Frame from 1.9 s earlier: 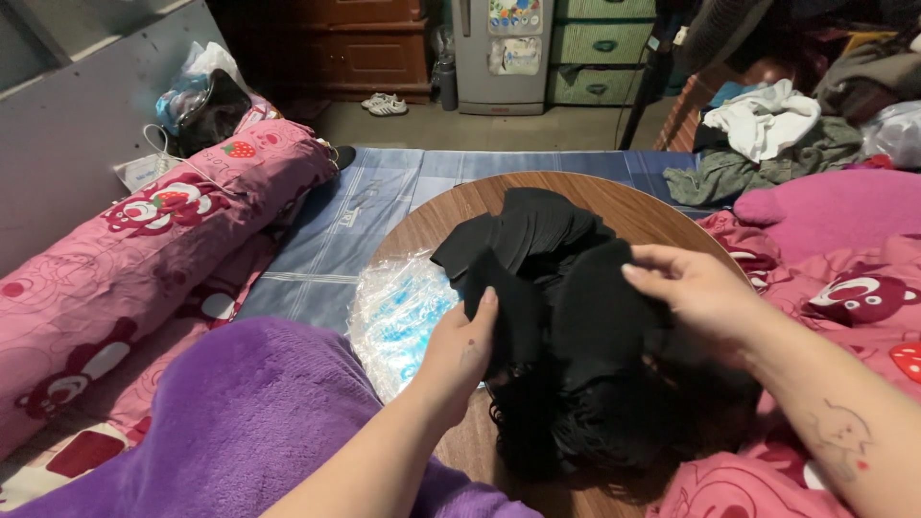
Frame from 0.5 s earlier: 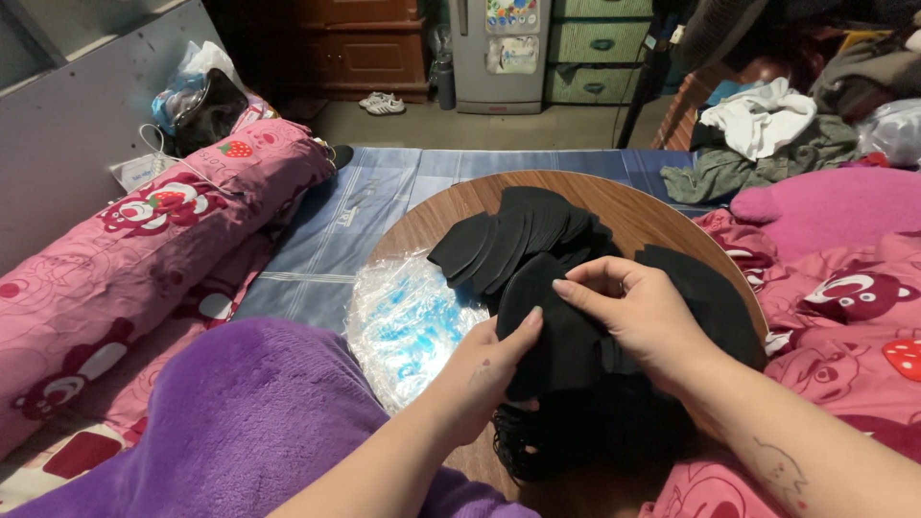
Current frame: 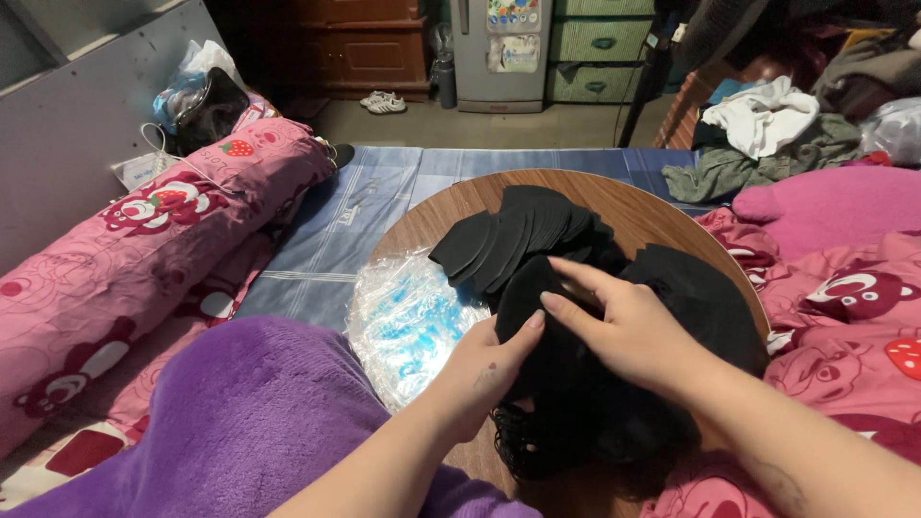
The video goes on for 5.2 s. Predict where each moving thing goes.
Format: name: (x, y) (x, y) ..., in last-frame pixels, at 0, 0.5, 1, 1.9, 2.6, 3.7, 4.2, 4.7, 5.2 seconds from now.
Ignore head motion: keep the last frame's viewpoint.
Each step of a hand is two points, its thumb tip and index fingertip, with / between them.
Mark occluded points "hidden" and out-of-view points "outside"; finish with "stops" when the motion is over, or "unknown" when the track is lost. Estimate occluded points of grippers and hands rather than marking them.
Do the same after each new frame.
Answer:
stack of black face masks: (538, 325) (547, 352) (520, 302) (500, 307) (501, 307) (525, 304) (533, 322) (542, 333) (542, 333)
black face mask: (544, 328) (550, 354) (529, 305) (503, 307) (504, 307) hidden hidden hidden hidden
black face mask: hidden hidden hidden (608, 372) (605, 330) (565, 326) (558, 329) (554, 335) (548, 336)
left hand: (538, 317)/(550, 343) (549, 322)/(551, 368) (497, 278)/(509, 313) (475, 287)/(500, 314) (480, 289)/(503, 314) (503, 283)/(555, 338) (493, 282)/(559, 330) (539, 311)/(558, 349) (537, 316)/(551, 345)
right hand: (555, 308)/(555, 263) (550, 319)/(529, 283) (600, 321)/(590, 292) (620, 370)/(636, 351) (642, 293)/(638, 302) (582, 285)/(582, 282) (574, 289)/(569, 288) (568, 292)/(563, 295) (565, 293)/(551, 278)

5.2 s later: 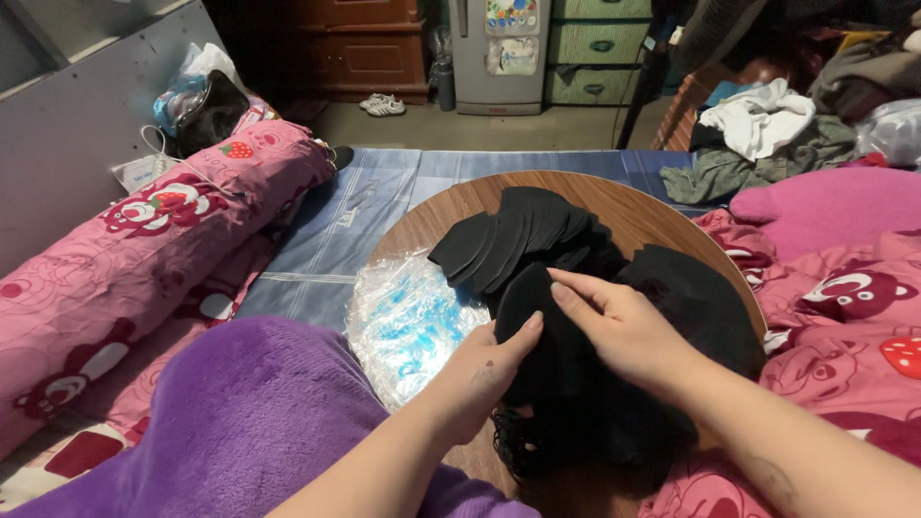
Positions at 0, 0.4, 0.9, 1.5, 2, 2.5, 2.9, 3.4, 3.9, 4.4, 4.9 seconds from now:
stack of black face masks: (541, 334) (547, 353) (535, 320) (504, 304) (508, 306) (510, 307) (511, 308) (510, 311) (509, 310) (529, 325) (536, 331)
black face mask: (547, 337) (550, 354) (540, 320) (506, 304) (511, 306) (512, 307) (514, 308) (513, 311) hidden hidden hidden
black face mask: hidden hidden hidden (607, 381) (607, 381) (607, 367) (597, 342) (626, 284) (564, 314) (549, 326) (550, 331)
left hand: (535, 317)/(550, 346) (545, 328)/(549, 360) (513, 303)/(528, 331) (480, 278)/(490, 305) (485, 282)/(496, 311) (491, 287)/(499, 317) (495, 287)/(503, 319) (492, 293)/(506, 321) (504, 292)/(529, 328) (481, 276)/(549, 325) (499, 280)/(557, 328)
right hand: (564, 294)/(549, 279) (544, 313)/(523, 283) (560, 333)/(555, 267) (587, 344)/(600, 330) (611, 369)/(652, 347) (612, 367)/(659, 345) (620, 328)/(628, 324) (658, 259)/(657, 247) (596, 278)/(586, 260) (567, 288)/(562, 286) (562, 292)/(560, 295)

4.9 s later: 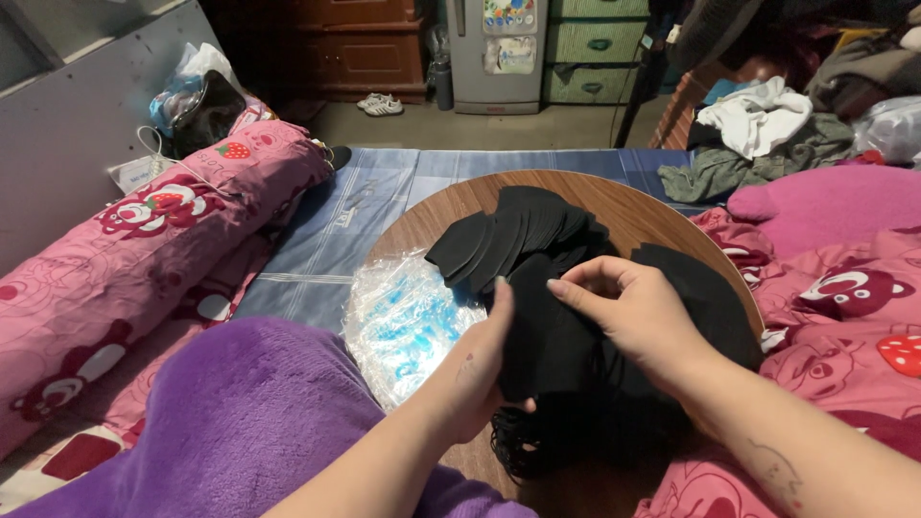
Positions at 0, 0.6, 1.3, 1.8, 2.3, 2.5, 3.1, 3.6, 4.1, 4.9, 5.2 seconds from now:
stack of black face masks: (535, 331) (553, 350) (551, 338) (523, 302) (510, 303) (510, 303) (513, 306) (518, 310) (529, 318) (537, 328) (517, 309)
black face mask: (550, 331) (556, 350) (554, 338) (531, 305) (513, 303) (513, 303) (516, 306) (521, 310) (531, 318) hidden hidden
black face mask: hidden hidden hidden hidden (613, 386) (613, 386) (613, 386) (619, 384) (610, 368) (592, 374) (571, 327)
left hand: (499, 280)/(556, 328) (545, 326)/(556, 354) (534, 318)/(544, 347) (494, 290)/(512, 310) (488, 285)/(497, 308) (488, 285)/(497, 309) (496, 293)/(506, 318) (502, 296)/(507, 322) (527, 313)/(524, 339) (544, 331)/(546, 363) (507, 299)/(520, 323)
right hand: (561, 292)/(560, 295) (555, 299)/(544, 263) (560, 327)/(564, 240) (602, 326)/(600, 306) (624, 386)/(633, 352) (615, 387)/(621, 351) (615, 391)/(617, 348) (616, 372)/(624, 350) (584, 325)/(577, 322) (565, 333)/(571, 319) (588, 296)/(606, 277)

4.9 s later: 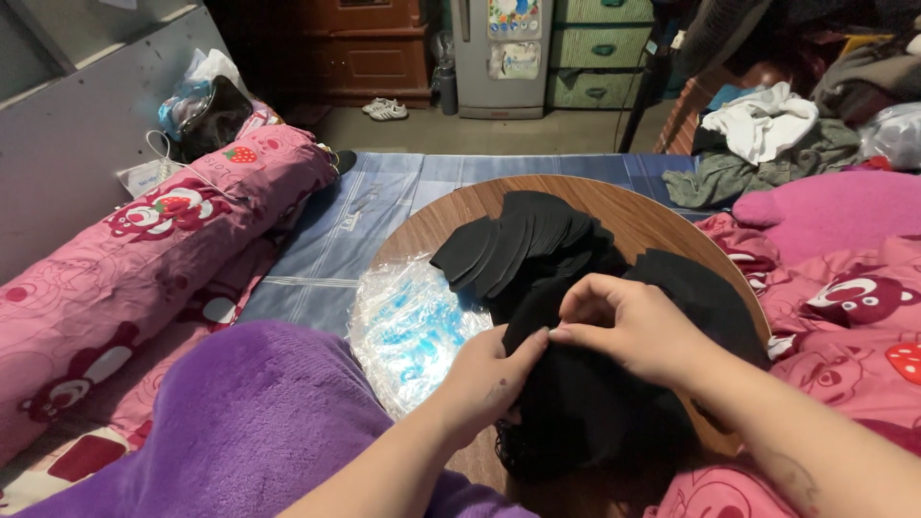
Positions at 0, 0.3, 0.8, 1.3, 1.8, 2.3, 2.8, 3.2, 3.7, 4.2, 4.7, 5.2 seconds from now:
stack of black face masks: (535, 331) (515, 312) (495, 300) (516, 312) (531, 328) (539, 327) (542, 336) (545, 353) (527, 309) (519, 315) stops
black face mask: (590, 377) (569, 329) (561, 300) (545, 319) (544, 327) (542, 327) (545, 336) (548, 354) (535, 311) (522, 315) stops
left hand: (542, 334)/(544, 366) (506, 303)/(518, 326) (492, 294)/(516, 316) (517, 302)/(536, 341) (471, 280)/(548, 322) (527, 313)/(542, 336) (535, 319)/(546, 348) (537, 329)/(544, 361) (505, 289)/(508, 318) (499, 302)/(514, 330) stops
right hand: (563, 336)/(569, 322) (585, 299)/(603, 280) (599, 285)/(594, 296) (575, 293)/(565, 284) (563, 303)/(563, 296) (564, 294)/(575, 267) (555, 303)/(555, 248) (548, 322)/(534, 277) (591, 339)/(592, 307) (629, 408)/(645, 369) (625, 408)/(653, 375) (642, 364)/(644, 352)

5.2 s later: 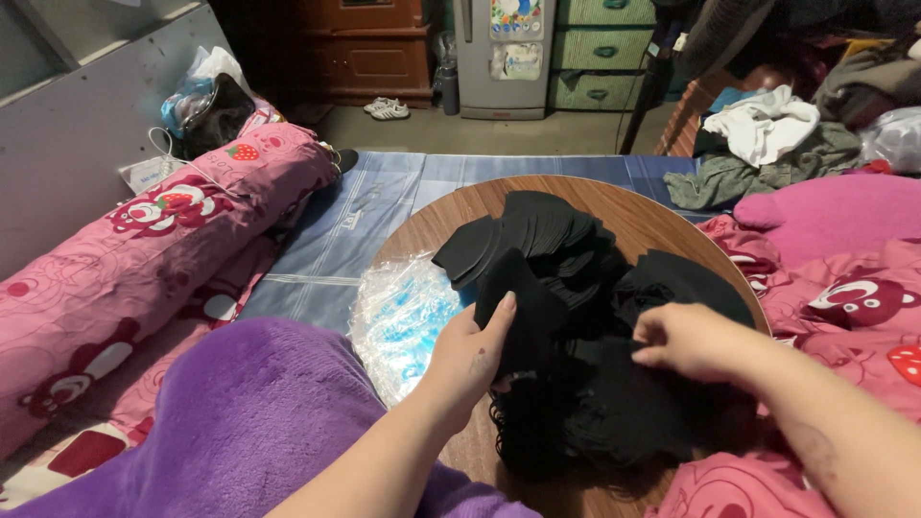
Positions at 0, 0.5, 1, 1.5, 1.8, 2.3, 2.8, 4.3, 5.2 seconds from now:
stack of black face masks: (524, 312) (528, 318) (539, 329) (515, 296) (498, 289) (521, 315) (540, 328) (531, 303) (526, 302)
black face mask: (630, 383) (622, 369) (604, 370) (572, 306) (564, 292) (554, 312) (548, 325) (539, 306) (528, 302)
left hand: (509, 300)/(522, 326) (524, 308)/(526, 345) (548, 329)/(543, 362) (521, 300)/(526, 330) (505, 292)/(520, 316) (508, 285)/(543, 339) (475, 283)/(546, 317) (514, 285)/(513, 312) (515, 289)/(516, 315)
right hand: (645, 361)/(647, 349) (609, 318)/(604, 323) (589, 320)/(589, 322) (605, 280)/(623, 266) (606, 283)/(598, 289) (588, 288)/(573, 271) (569, 306)/(560, 278) (602, 330)/(593, 314) (609, 399)/(632, 353)

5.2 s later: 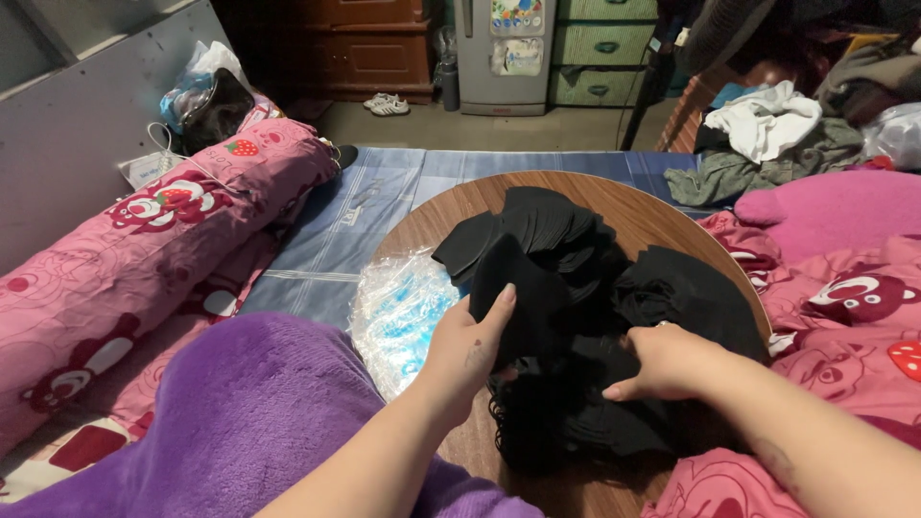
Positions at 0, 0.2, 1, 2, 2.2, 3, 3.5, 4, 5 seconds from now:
black face mask: (612, 386) (612, 386) (612, 386) (618, 389) (618, 387) (615, 380) (614, 379) (614, 378) (614, 352)
right hand: (608, 396)/(632, 350) (607, 396)/(635, 347) (611, 402)/(657, 377) (627, 385)/(648, 360) (630, 375)/(640, 357) (614, 351)/(611, 332) (612, 348)/(617, 335) (612, 348)/(614, 332) (617, 313)/(614, 305)

